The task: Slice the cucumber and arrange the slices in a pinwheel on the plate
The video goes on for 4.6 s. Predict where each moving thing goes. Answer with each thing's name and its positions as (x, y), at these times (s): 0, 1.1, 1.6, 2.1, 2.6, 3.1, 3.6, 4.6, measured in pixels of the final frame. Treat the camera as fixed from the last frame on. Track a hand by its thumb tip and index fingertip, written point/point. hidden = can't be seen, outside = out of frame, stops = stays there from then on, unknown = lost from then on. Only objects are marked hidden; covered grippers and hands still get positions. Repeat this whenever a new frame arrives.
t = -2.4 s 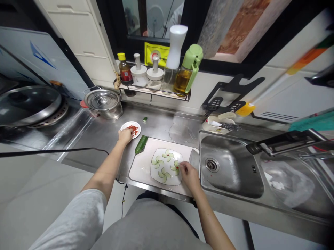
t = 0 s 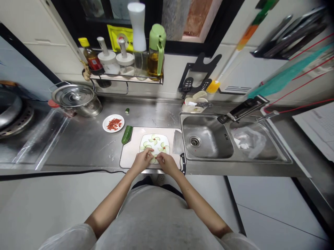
left hand: (152, 156)/(154, 152) (152, 155)/(153, 153) (153, 155)/(155, 153) (138, 142)/(140, 141) (116, 129)/(117, 128) (117, 126)/(117, 128) (119, 125)/(121, 127) (152, 138)/(151, 137)
right hand: (159, 157)/(158, 160) (157, 155)/(157, 157) (159, 153)/(157, 157) (163, 152)/(161, 155) (164, 152)/(162, 155) (164, 151)/(162, 154) (164, 149)/(162, 153) (152, 141)/(151, 143)

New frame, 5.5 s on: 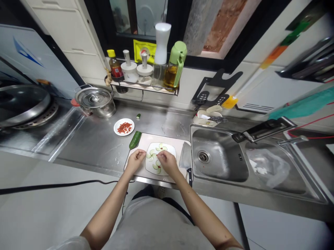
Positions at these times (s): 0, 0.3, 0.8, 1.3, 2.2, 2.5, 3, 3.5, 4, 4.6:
small red chili piece: hidden hidden (156, 168) (154, 165) hidden hidden (152, 155) hidden hidden hidden
left hand: (146, 154)/(145, 154) (153, 164)/(152, 166) (156, 168)/(154, 170) (150, 164)/(150, 165) (150, 154)/(149, 154) stops
right hand: (159, 156)/(159, 158) (156, 166)/(156, 168) (158, 169)/(157, 170) (156, 165)/(155, 168) (154, 154)/(154, 156) stops

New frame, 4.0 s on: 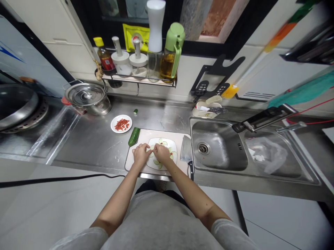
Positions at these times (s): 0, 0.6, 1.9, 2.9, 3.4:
white square plate with cucumber pinwheels: (162, 153) (162, 153) (161, 154) (164, 160) (166, 161)
small red chili piece: (160, 162) (160, 162) (160, 162) (163, 170) (164, 171)
small red chili piece: hidden hidden (152, 150) (152, 155) (154, 157)
left hand: (151, 150)/(149, 148) (151, 150)/(149, 148) (148, 159)/(147, 155) (148, 167)/(146, 161) (149, 168)/(147, 161)
right hand: (155, 149)/(155, 150) (155, 149)/(155, 150) (176, 162)/(176, 159) (181, 168)/(184, 166) (183, 168)/(185, 167)

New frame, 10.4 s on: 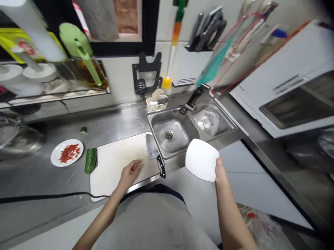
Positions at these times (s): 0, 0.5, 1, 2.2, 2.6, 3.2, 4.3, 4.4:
empty white square plate: (202, 160) (143, 133) hidden (129, 126) stops
left hand: (140, 166)/(141, 162) (129, 169)/(130, 167) (123, 173)/(124, 171) (118, 174)/(120, 172) (119, 173)/(121, 171) (115, 161)/(114, 158) (95, 156)/(86, 150) (95, 156)/(86, 150)
right hand: (219, 157)/(205, 155) (156, 121)/(152, 126) unknown

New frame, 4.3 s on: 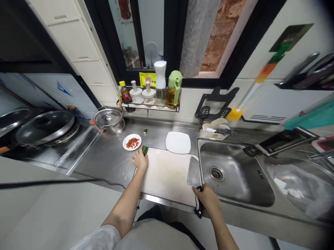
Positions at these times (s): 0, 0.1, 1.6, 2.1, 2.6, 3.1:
large green cucumber piece: (142, 153) (143, 153) (162, 174) stops
black-handled kitchen knife: (196, 183) (196, 182) (184, 176) (177, 176) (173, 178) (172, 176)
left hand: (145, 154)/(142, 147) (145, 154)/(142, 147) (165, 175)/(167, 171) stops
right hand: (194, 186)/(200, 189) (194, 186)/(200, 189) (188, 186)/(188, 186) (183, 186)/(181, 182) (179, 190)/(178, 190) (179, 191)/(178, 189)

